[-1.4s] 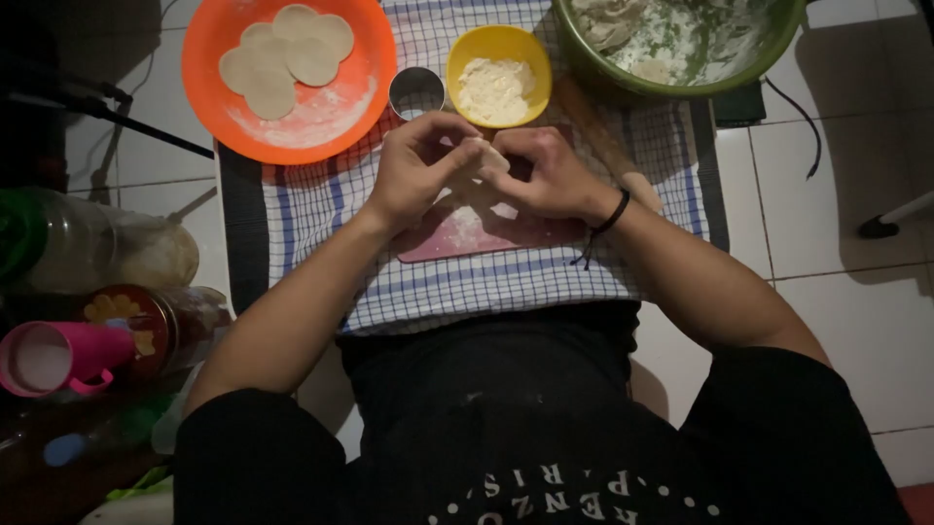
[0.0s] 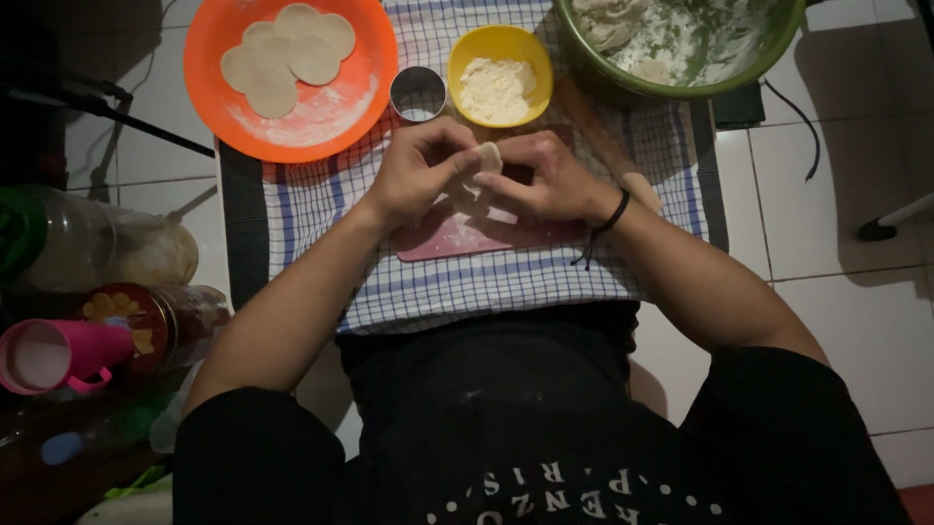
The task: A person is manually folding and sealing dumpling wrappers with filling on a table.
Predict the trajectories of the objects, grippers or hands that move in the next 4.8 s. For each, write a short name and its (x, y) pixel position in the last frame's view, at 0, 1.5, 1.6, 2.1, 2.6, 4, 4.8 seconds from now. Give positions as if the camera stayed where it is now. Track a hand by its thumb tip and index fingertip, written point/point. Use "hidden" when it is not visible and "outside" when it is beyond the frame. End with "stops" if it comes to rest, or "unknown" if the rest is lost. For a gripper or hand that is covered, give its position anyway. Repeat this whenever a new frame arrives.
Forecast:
left hand: (487, 156)/(482, 151) (481, 146)/(476, 139) (480, 139)/(474, 135) (479, 144)/(480, 115) (479, 143)/(476, 124) (477, 137)/(480, 121) (494, 166)/(487, 145)

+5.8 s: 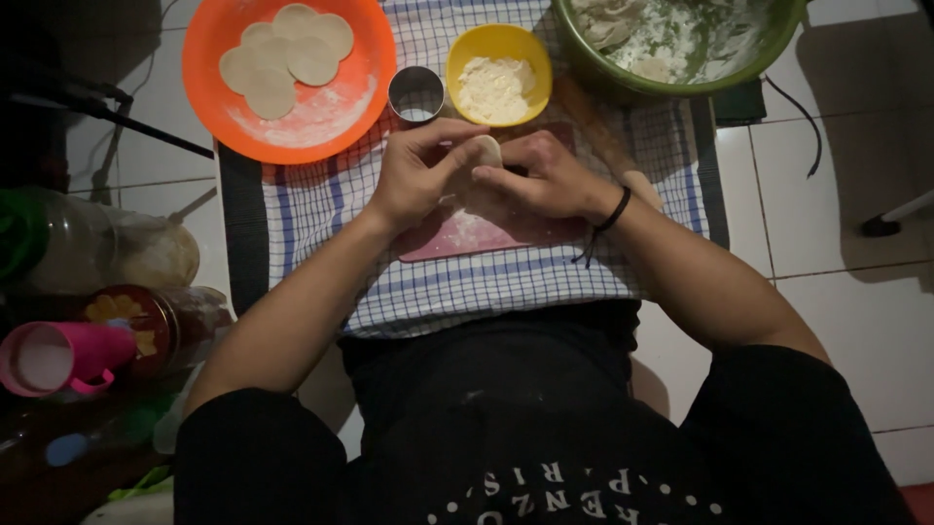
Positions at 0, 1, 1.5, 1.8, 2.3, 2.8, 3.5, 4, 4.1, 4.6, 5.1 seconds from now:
left hand: (484, 146)/(488, 126) (481, 135)/(482, 114) (483, 146)/(480, 148) (488, 152)/(485, 150) (492, 157)/(491, 125) (492, 155)/(489, 132) (490, 160)/(488, 145) (487, 153)/(485, 147) (483, 150)/(482, 150) (482, 143)/(485, 149) (493, 165)/(486, 157)

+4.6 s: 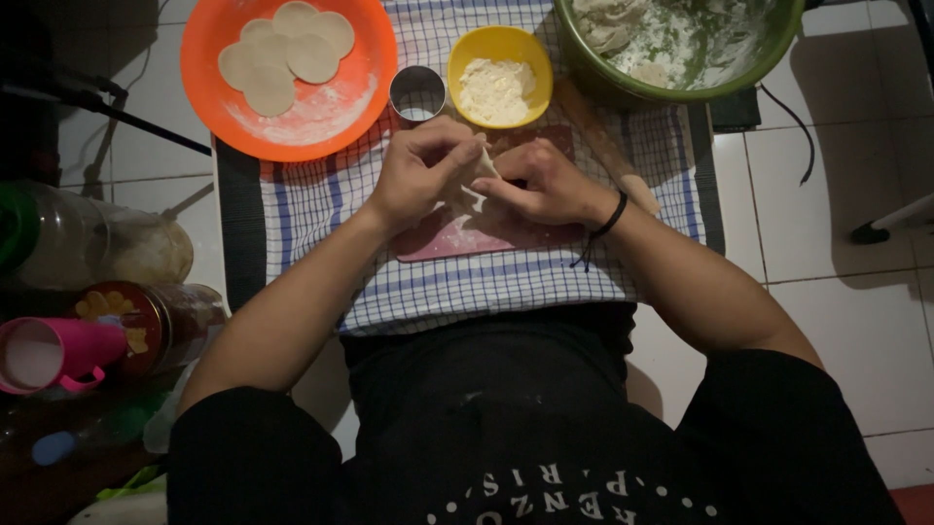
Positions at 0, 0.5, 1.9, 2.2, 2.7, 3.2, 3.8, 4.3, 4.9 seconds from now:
small round dough wrapper: (480, 163) (487, 166) (481, 161) (489, 169) (489, 170) (491, 157) (498, 164) (496, 153) (490, 160)
left hand: (483, 144)/(486, 150) (493, 166)/(486, 158) (490, 162)/(485, 149) (488, 164)/(479, 159) (484, 163)/(481, 159) (480, 145)/(477, 144) (494, 173)/(488, 165) (492, 153)/(490, 152) (492, 157)/(494, 152)
right hand: (475, 186)/(512, 202) (480, 187)/(509, 198) (478, 180)/(502, 194) (469, 192)/(496, 199) (475, 190)/(498, 197) (480, 171)/(501, 187) (504, 149)/(523, 189) (496, 153)/(517, 188) (479, 180)/(505, 200)

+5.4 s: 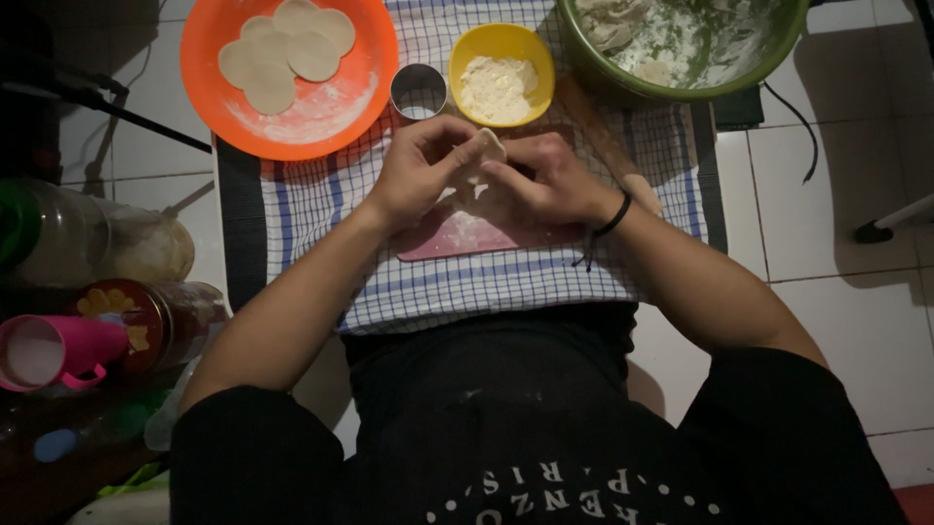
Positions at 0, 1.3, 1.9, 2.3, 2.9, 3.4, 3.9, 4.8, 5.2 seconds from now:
small round dough wrapper: (487, 149) (491, 140) (489, 148) (487, 148) (484, 154) (480, 148) (488, 148) (491, 171) (495, 212)
left hand: (485, 138)/(487, 135) (489, 154)/(485, 123) (480, 140)/(484, 131) (485, 137)/(490, 136) (482, 138)/(488, 149) (483, 140)/(485, 138) (486, 142)/(490, 139) (476, 169)/(478, 165) (474, 214)/(470, 201)
right hand: (476, 164)/(503, 186) (491, 144)/(493, 128) (484, 158)/(497, 165) (487, 157)/(509, 176) (481, 166)/(515, 185) (482, 164)/(517, 188) (484, 154)/(508, 181) (492, 171)/(493, 156) (492, 222)/(502, 195)

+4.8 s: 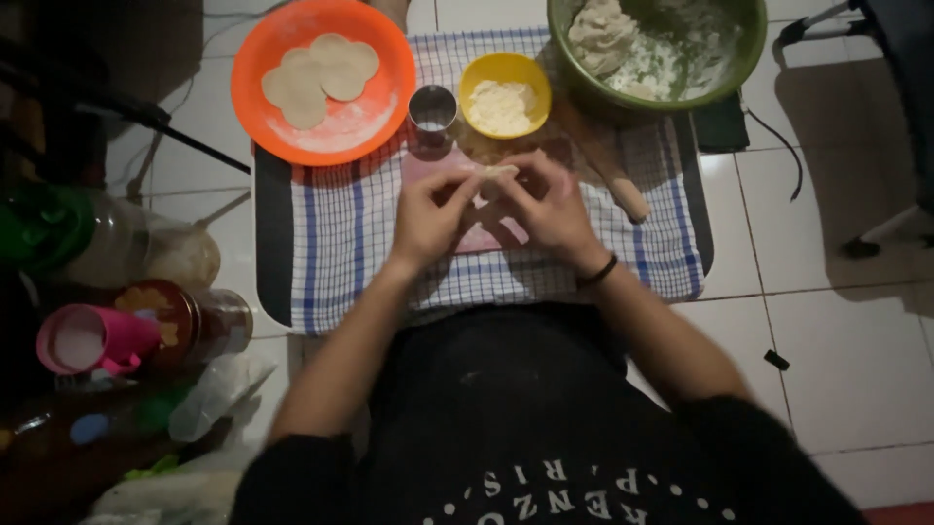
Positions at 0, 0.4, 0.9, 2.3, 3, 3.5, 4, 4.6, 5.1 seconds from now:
small round dough wrapper: (495, 176) (498, 212) (490, 223) (495, 218) (500, 227) (494, 234) (490, 231) (492, 223) (491, 232)
left hand: (482, 175)/(483, 172) (480, 213)/(476, 202) (497, 227)/(489, 217) (490, 220)/(478, 204) (503, 231)/(499, 225) (507, 237)/(502, 216) (495, 229)/(490, 214) (490, 225)/(483, 210) (491, 230)/(487, 223)
right hand: (496, 176)/(497, 164) (496, 221)/(504, 197) (491, 233)/(489, 217) (499, 224)/(509, 187) (508, 228)/(512, 209) (497, 239)/(506, 229) (486, 249)/(494, 204) (500, 227)/(501, 213) (495, 233)/(498, 225)

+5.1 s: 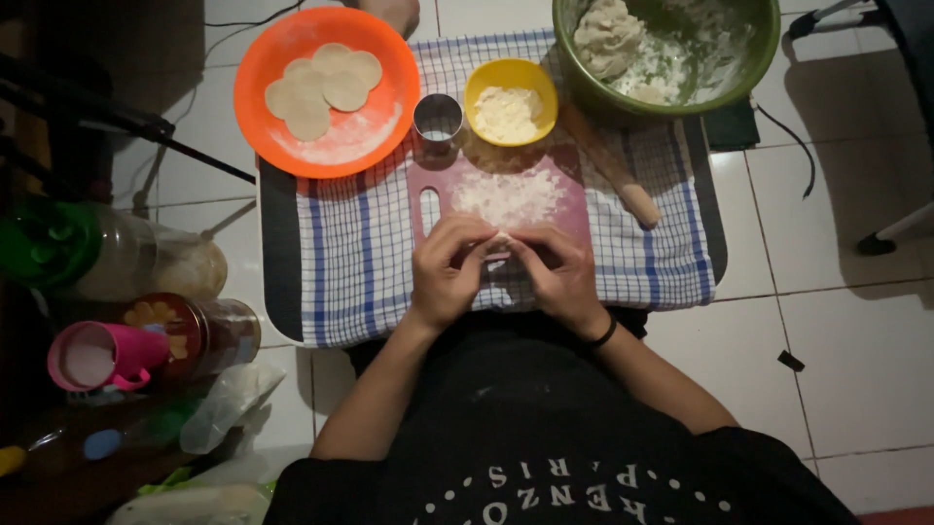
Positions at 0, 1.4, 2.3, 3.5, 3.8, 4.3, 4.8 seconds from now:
small round dough wrapper: (499, 241) (502, 234) (503, 229) (505, 234) (512, 242) (510, 246) (519, 251)
left hand: (499, 239)/(495, 231) (505, 234)/(500, 230) (494, 232)/(499, 218) (501, 242)/(491, 229) (506, 249)/(497, 240) (515, 260)/(502, 227) (519, 264)/(513, 231)
right hand: (503, 241)/(506, 233) (496, 241)/(504, 224) (493, 252)/(506, 209) (508, 239)/(512, 217) (504, 247)/(508, 236) (506, 249)/(514, 250) (523, 240)/(524, 249)

